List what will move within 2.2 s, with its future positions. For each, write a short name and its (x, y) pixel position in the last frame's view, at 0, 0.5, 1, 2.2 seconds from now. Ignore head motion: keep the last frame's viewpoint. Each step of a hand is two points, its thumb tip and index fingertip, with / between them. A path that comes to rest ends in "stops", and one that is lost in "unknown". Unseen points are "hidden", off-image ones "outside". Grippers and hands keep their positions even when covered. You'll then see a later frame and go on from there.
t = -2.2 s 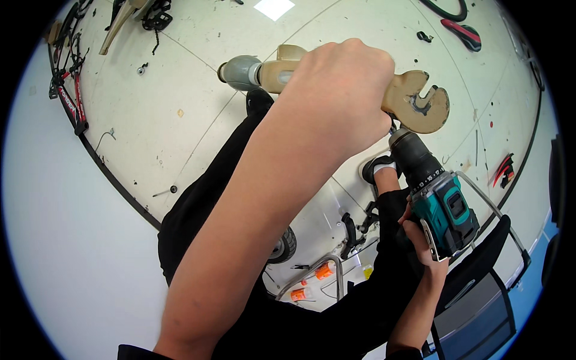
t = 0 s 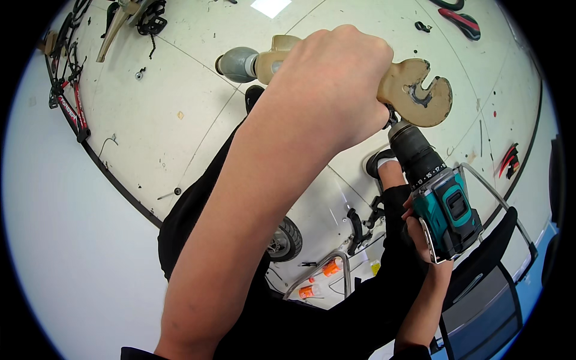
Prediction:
teal and black cordless drill: (441, 198) (433, 209) (440, 212) (435, 208)

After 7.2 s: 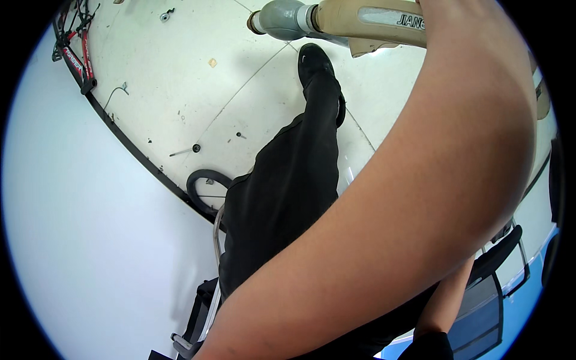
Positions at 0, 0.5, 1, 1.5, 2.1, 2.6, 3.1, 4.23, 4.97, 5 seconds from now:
tan bicycle fork with gray stem: hidden hidden outside outside (480, 3) (456, 21) (454, 20) (444, 6) (462, 23) (463, 23)
teal and black cordless drill: hidden (520, 191) (522, 193) (528, 202) (522, 197) (515, 190) (515, 186) (508, 186) (518, 187) (518, 186)
right hand: (453, 186)/(460, 165) (488, 187)/(496, 171) (491, 190)/(498, 176) (498, 208)/(506, 179) (496, 203)/(505, 174) (484, 192)/(493, 166) (485, 189)/(493, 160) (478, 188)/(486, 161) (487, 197)/(491, 166) (488, 197)/(490, 165)

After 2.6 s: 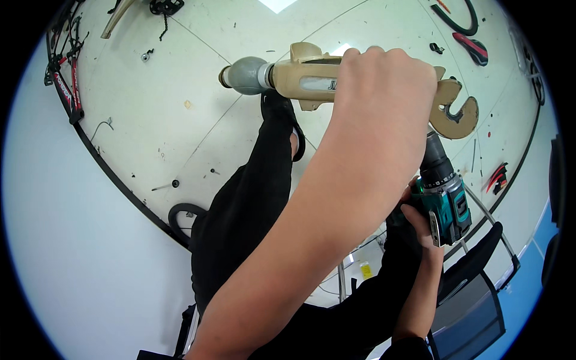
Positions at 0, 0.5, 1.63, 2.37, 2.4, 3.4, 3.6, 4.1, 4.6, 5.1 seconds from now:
tan bicycle fork with gray stem: (317, 80) (313, 81) (308, 70) (320, 82) (320, 82) (338, 75) (339, 68) (354, 72) (359, 71) (362, 73)
teal and black cordless drill: (444, 200) (441, 196) (434, 197) (447, 195) (446, 194) (444, 182) (450, 182) (453, 183) (455, 183) (457, 188)
left hand: (403, 107)/(403, 103) (395, 104)/(399, 95) (394, 101)/(395, 91) (404, 92)/(406, 88) (404, 92)/(406, 88) (408, 100)/(414, 88) (415, 95)/(420, 82) (418, 99)/(423, 89) (420, 93)/(424, 84) (420, 93)/(426, 83)
right hand: (405, 208)/(414, 183) (404, 205)/(413, 177) (398, 205)/(406, 179) (409, 211)/(413, 182) (409, 211)/(412, 182) (433, 212)/(424, 181) (442, 215)/(431, 182) (446, 214)/(439, 184) (447, 217)/(440, 183) (440, 216)/(433, 183)

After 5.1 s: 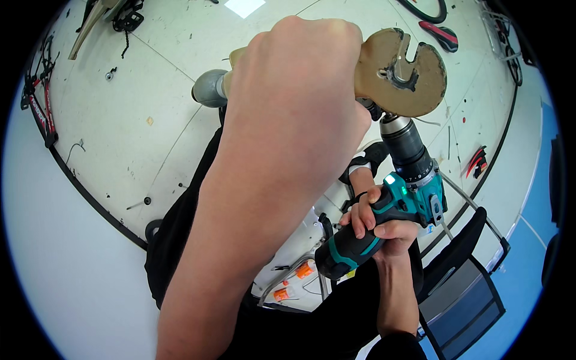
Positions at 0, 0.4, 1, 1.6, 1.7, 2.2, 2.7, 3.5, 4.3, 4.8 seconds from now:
tan bicycle fork with gray stem: (229, 79) (208, 79) (252, 93) (405, 111) (421, 111) (332, 118) (200, 140) (165, 220) hidden hidden
teal and black cordless drill: (405, 198) (404, 197) (410, 195) (384, 180) (377, 173) (384, 196) (354, 181) hidden hidden hidden
left hand: (320, 85)/(328, 70) (320, 87)/(330, 68) (337, 110)/(350, 90) (405, 121)/(406, 111) (412, 122)/(412, 115) (341, 95)/(329, 92) (196, 128)/(185, 136) (212, 220)/(210, 208) unknown
right hand: (383, 234)/(372, 194) (365, 231)/(359, 193) (373, 223)/(371, 188) (406, 221)/(405, 200) (407, 222)/(408, 208) (377, 211)/(383, 205) (346, 199)/(357, 193) unknown

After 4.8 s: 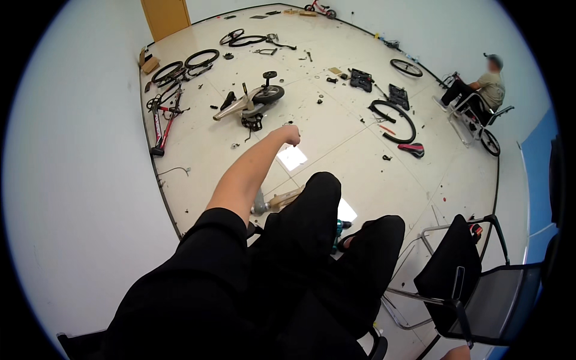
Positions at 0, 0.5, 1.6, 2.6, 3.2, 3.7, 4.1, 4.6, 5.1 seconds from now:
left hand: (296, 144)/(292, 145) (291, 203)/(277, 213) (285, 261)/(283, 247) (284, 253)/(284, 242) outside outside/(405, 349) outside/(368, 291) outside/(313, 320) outside/(321, 312)

